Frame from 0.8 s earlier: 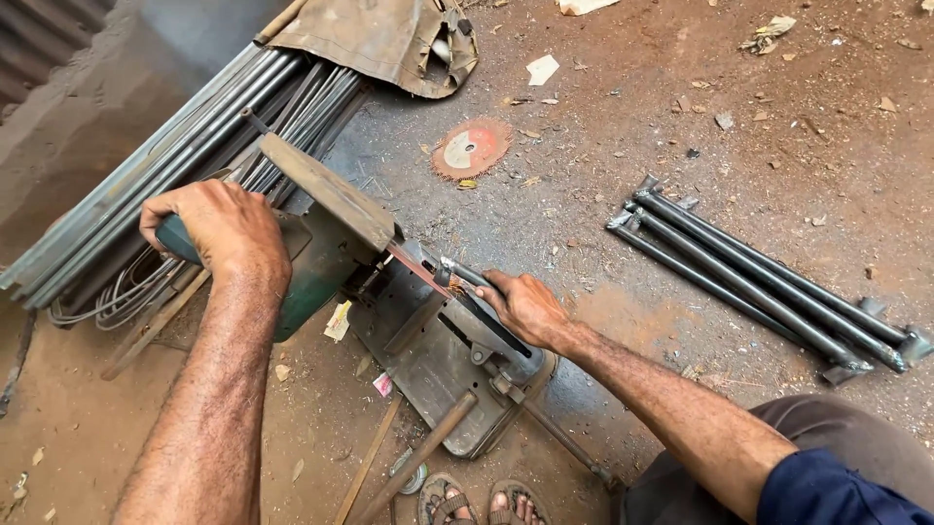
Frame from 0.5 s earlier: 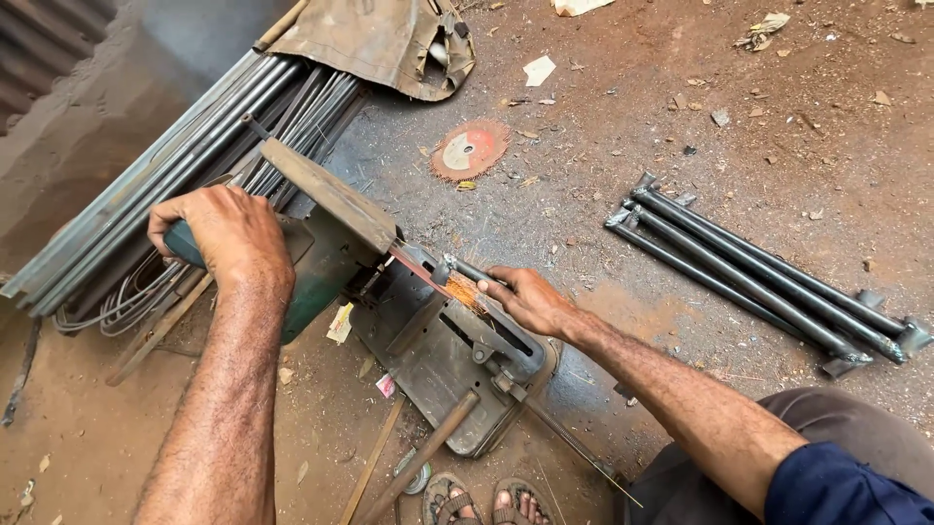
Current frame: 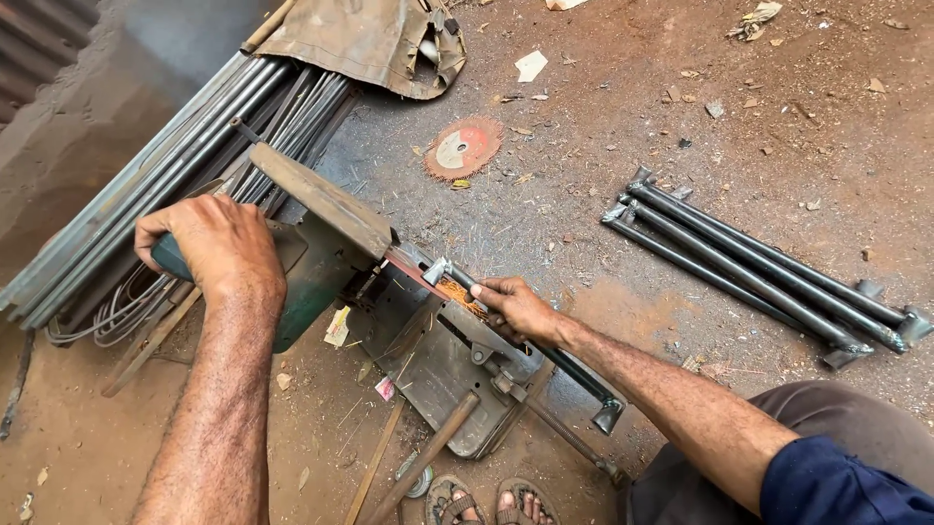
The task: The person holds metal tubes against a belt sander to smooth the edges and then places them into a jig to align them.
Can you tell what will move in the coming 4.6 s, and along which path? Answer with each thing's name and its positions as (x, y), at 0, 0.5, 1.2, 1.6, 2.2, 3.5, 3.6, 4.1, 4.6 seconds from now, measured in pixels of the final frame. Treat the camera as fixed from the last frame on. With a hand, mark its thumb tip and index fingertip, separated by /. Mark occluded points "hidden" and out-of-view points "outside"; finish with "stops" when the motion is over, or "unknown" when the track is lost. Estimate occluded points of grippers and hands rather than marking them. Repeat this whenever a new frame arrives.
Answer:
dark metal tube with welded end stubs: (528, 335) (526, 330) (535, 332) (545, 326) (502, 242) (533, 338) (535, 338) (543, 310) (534, 325)
left hand: (229, 259)/(198, 255) (232, 264)/(198, 254) (238, 263)/(202, 255) (233, 266)/(195, 256) (232, 282)/(187, 274) (231, 282)/(186, 267) (232, 271)/(187, 262) (243, 261)/(206, 258) (244, 273)/(207, 261)
right hand: (476, 293)/(467, 297) (473, 299)/(475, 296) (486, 292)/(475, 304) (491, 293)/(490, 297) (525, 258)/(508, 241) (490, 301)/(480, 315) (490, 303)/(482, 315) (488, 299)/(489, 282) (490, 295)/(487, 296)

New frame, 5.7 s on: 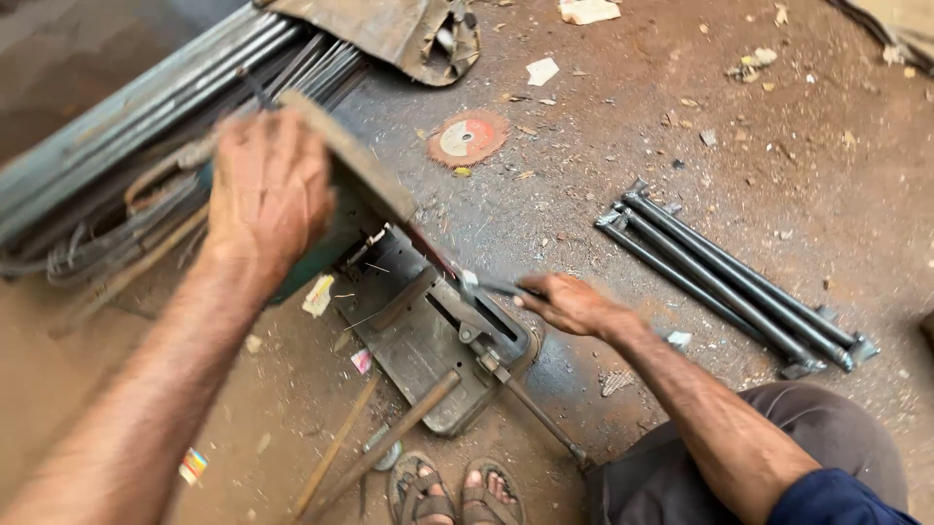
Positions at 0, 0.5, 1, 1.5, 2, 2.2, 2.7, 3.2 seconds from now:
dark metal tube with welded end stubs: (569, 305) (253, 394) (288, 446) (308, 445) (330, 426) (334, 424) (333, 423) (324, 441)
chop saw head with green motor and abrasive disc: (324, 190) (305, 251) stops
left hand: (290, 171)/(252, 154) (273, 477)/(252, 401) (306, 436)/(308, 417) (326, 439)/(327, 417) (342, 429)/(339, 404) (345, 428)/(342, 401) (342, 426)/(343, 401) (339, 441)/(341, 416)
right hand: (518, 302)/(517, 292) (229, 411)/(263, 386) (463, 464)/(456, 444) (452, 434)/(457, 419) (481, 413)/(487, 400) (487, 412)/(491, 395) (495, 411)/(501, 396) (459, 434)/(462, 422)

